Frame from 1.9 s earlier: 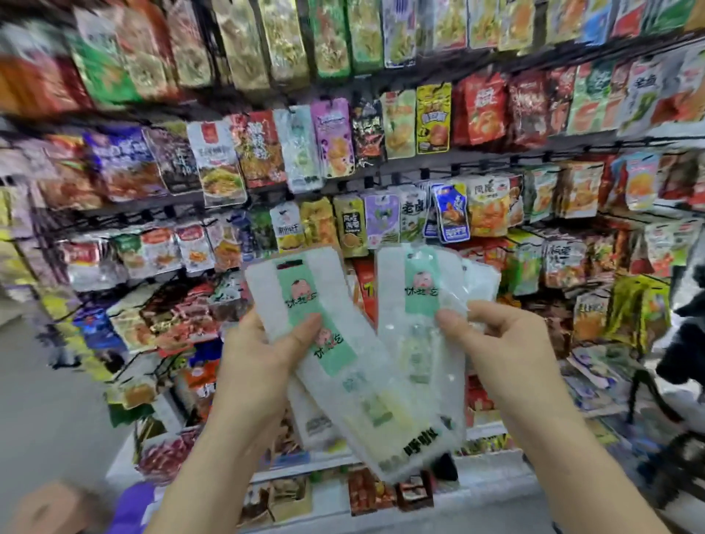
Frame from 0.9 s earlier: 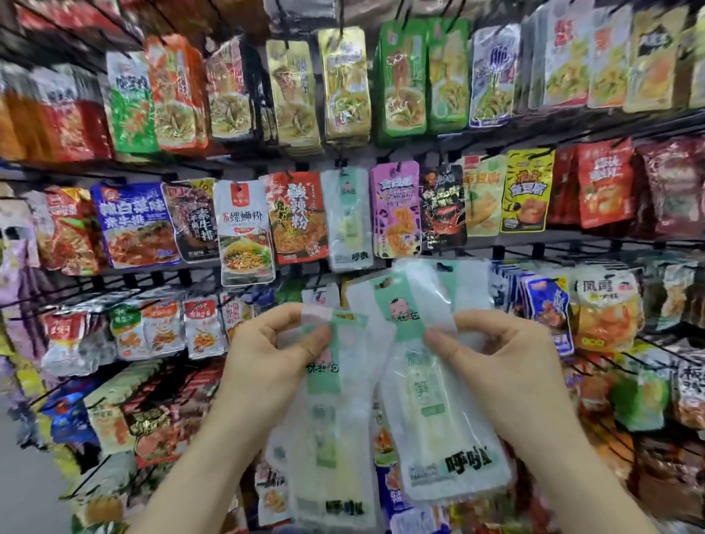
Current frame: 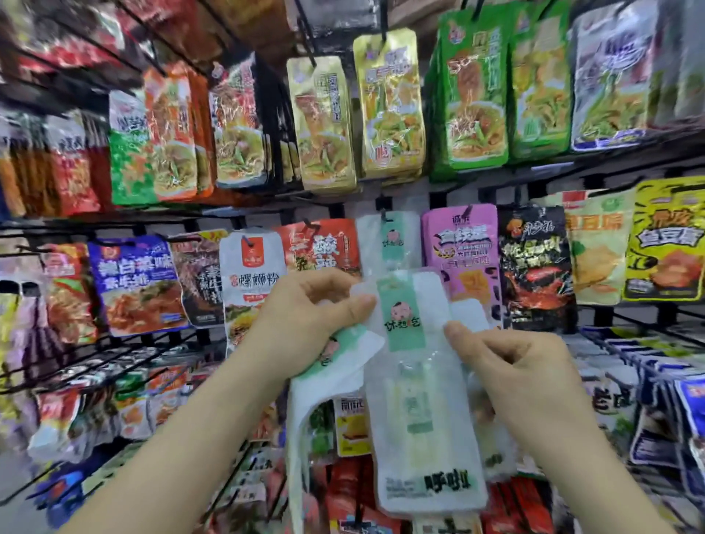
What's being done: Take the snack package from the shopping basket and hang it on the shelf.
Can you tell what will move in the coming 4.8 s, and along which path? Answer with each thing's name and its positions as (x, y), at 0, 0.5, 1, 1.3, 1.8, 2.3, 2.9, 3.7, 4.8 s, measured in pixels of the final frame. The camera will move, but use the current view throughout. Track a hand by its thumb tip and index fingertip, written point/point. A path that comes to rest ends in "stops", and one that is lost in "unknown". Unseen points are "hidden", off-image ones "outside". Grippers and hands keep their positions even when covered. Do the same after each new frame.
white and mint snack packet: (419, 391) (383, 318) (394, 303) (395, 300) (389, 301) (396, 280) (376, 225) (376, 225) hidden
white and mint snack packet: (485, 407) (454, 325) (453, 309) (459, 316) (466, 314) (488, 348) (416, 328) (363, 349) (361, 323)
white and mint snack packet: hidden hidden hidden hidden hidden hidden (464, 291) (409, 280) (383, 236)
white and mint snack packet: (314, 402) (338, 305) (348, 312) (339, 327) (315, 357) (334, 378) (347, 367) (310, 361) (305, 331)
left hand: (376, 298)/(370, 303) (373, 217)/(375, 221) (375, 209)/(367, 218) (374, 223)/(353, 208) (374, 271)/(384, 227) (380, 297)/(391, 243) (388, 264)/(372, 293) (358, 287)/(362, 301) (349, 250)/(359, 254)
right hand: (448, 331)/(447, 372) (413, 235)/(430, 274) (407, 227)/(422, 259) (411, 230)/(431, 259) (448, 258)/(439, 264) (494, 302)/(488, 289) (438, 283)/(439, 261) (404, 228)/(403, 215) (394, 231)/(382, 206)

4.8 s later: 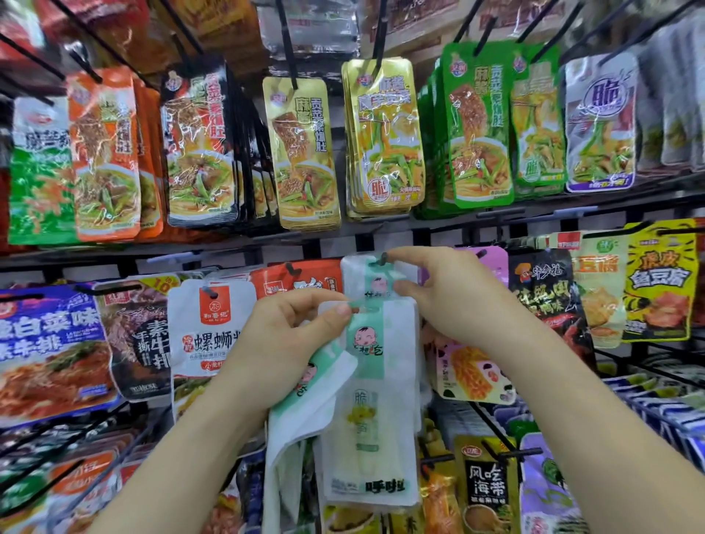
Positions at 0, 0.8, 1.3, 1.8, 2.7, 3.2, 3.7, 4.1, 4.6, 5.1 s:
white and mint snack packet: (372, 402) (410, 374) (401, 360) (402, 345) (382, 277) (382, 277) hidden hidden hidden hidden
white and mint snack packet: (297, 418) (349, 385) (346, 381) (336, 403) (341, 409) (432, 445) (395, 351) (387, 336) (376, 329) (386, 285)
white and mint snack packet: hidden hidden hidden hidden hidden (343, 491) (523, 432) (484, 455) (435, 397) (438, 395)
left hand: (352, 306)/(360, 308) (378, 259)/(384, 269) (372, 257)/(377, 266) (360, 293)/(375, 280) (339, 227)/(350, 246) (394, 324)/(375, 308) (389, 243)/(395, 241) (376, 239)/(392, 249) (366, 324)/(377, 287) (396, 332)/(385, 298)
right hand: (394, 275)/(377, 246) (408, 273)/(396, 266) (386, 275)/(385, 243) (387, 268)/(397, 228) (353, 368)/(334, 308) (427, 349)/(417, 338) (524, 340)/(503, 340) (466, 326)/(464, 328) (424, 295)/(426, 297) (434, 290)/(439, 296)

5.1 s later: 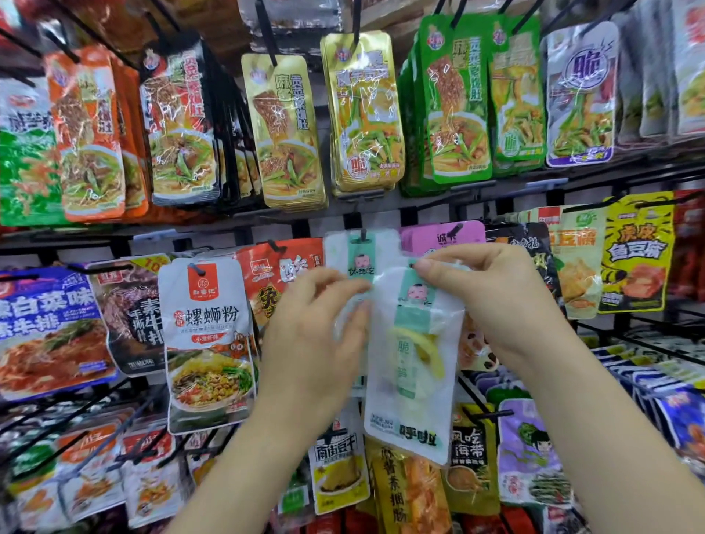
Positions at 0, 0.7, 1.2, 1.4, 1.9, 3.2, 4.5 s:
white and mint snack packet: (412, 361) (349, 315) (397, 344) (387, 328) (370, 333) (368, 277) (373, 307)
left hand: (373, 303)/(364, 271) (353, 315)/(376, 288) (373, 287)/(365, 240) (352, 263)/(358, 221) (336, 262)/(346, 222) (370, 303)/(347, 245) (354, 321)/(361, 309)
right hand: (410, 263)/(414, 269) (353, 343)/(390, 251) (388, 272)/(373, 274) (375, 251)/(370, 241) (368, 249)/(378, 207) (386, 297)/(385, 287) (433, 329)/(404, 310)

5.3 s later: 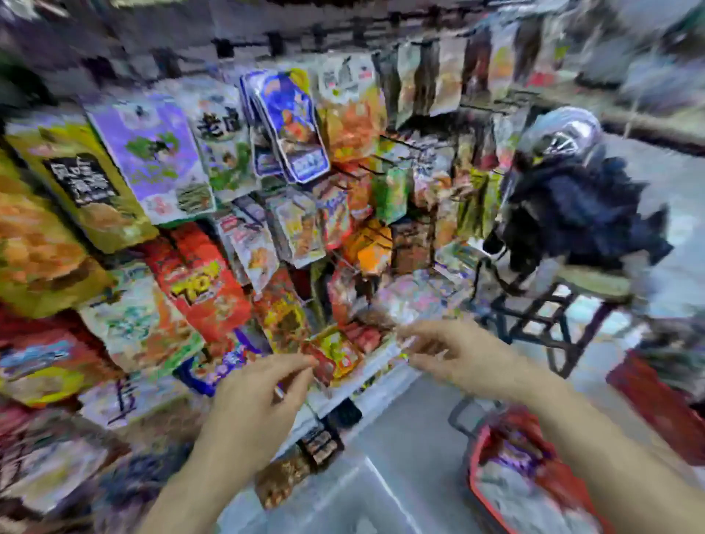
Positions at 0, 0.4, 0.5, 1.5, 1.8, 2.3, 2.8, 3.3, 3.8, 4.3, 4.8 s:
blue kimchi snack packet: hidden (520, 460) (520, 460) (520, 460) (520, 460) (526, 463) (600, 474) (664, 516) outside hidden hidden
orange-red snack packet: hidden hidden hidden hidden (536, 490) outside (629, 511) outside outside hidden hidden
orange-red snack packet: hidden hidden hidden hidden hidden outside (598, 504) (670, 515) outside hidden hidden
left hand: (314, 374)/(321, 368) (468, 520)/(483, 515) (511, 528)/(530, 523) (498, 465)/(502, 463) (529, 503)/(539, 511) (511, 462)/(511, 457) (585, 503)/(606, 488) outside outside unknown
right hand: (408, 357)/(395, 352) outside outside (544, 481)/(552, 469) (546, 500)/(562, 469) (599, 529)/(604, 522) (623, 506)/(656, 487) outside outside unknown

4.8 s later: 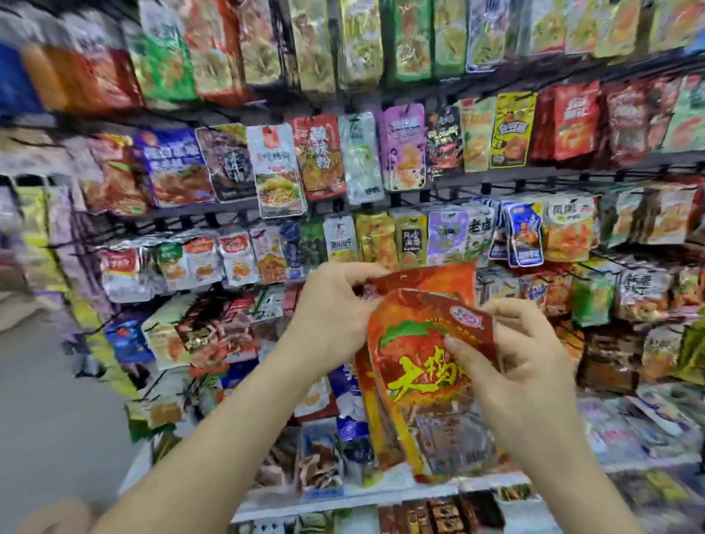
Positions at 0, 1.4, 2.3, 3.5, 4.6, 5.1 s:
blue kimchi snack packet: hidden (306, 276) (171, 238) (438, 436) (422, 396) (417, 397)
orange-red snack packet: (432, 385) (313, 208) (156, 163) (527, 405) (449, 373) (448, 374)
orange-red snack packet: (424, 281) hidden hidden (484, 386) hidden hidden
left hand: (414, 293)/(413, 296) (289, 224)/(292, 220) (142, 177)/(138, 182) (431, 404)/(430, 403) (412, 371)/(412, 369) (407, 369)/(411, 365)
right hand: (443, 335)/(444, 334) (312, 221)/(309, 236) (180, 171)/(175, 187) (529, 410)/(518, 390) (435, 379)/(435, 382) (435, 379)/(434, 382)

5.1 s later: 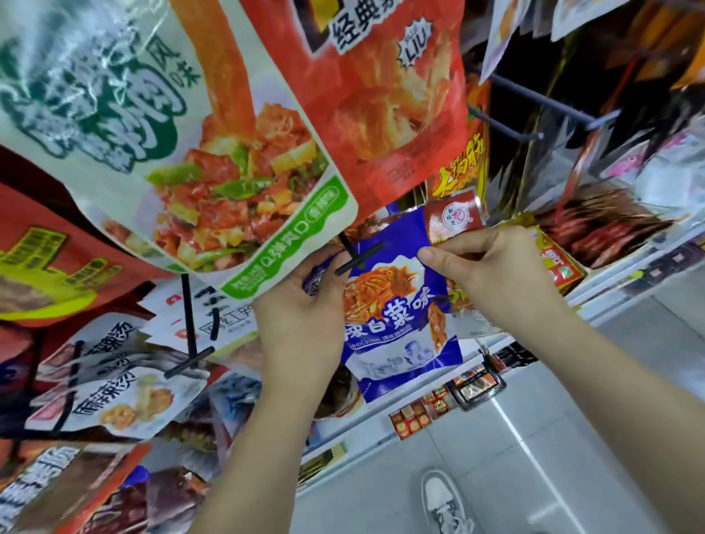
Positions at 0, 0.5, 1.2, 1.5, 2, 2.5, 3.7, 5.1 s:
blue kimchi snack packet: (391, 308) (396, 296) (389, 291) (376, 289) stops
orange-red snack packet: (455, 220) (454, 214) (589, 284) (606, 309) outside (701, 356) (643, 338) (587, 226)
orange-red snack packet: hidden hidden (497, 258) (491, 282) outside outside (583, 207) (535, 139)
left hand: (340, 259)/(347, 249) (338, 252)/(336, 240) (363, 351)/(381, 306) (538, 321)/(526, 291) outside (669, 346)/outside (568, 208)/(586, 224) (498, 148)/(523, 159)
right hand: (423, 248)/(423, 256) (423, 242)/(427, 247) (597, 287)/(608, 257) (618, 319)/(642, 233) outside outside (597, 205)/(581, 216) (586, 115)/(562, 128)

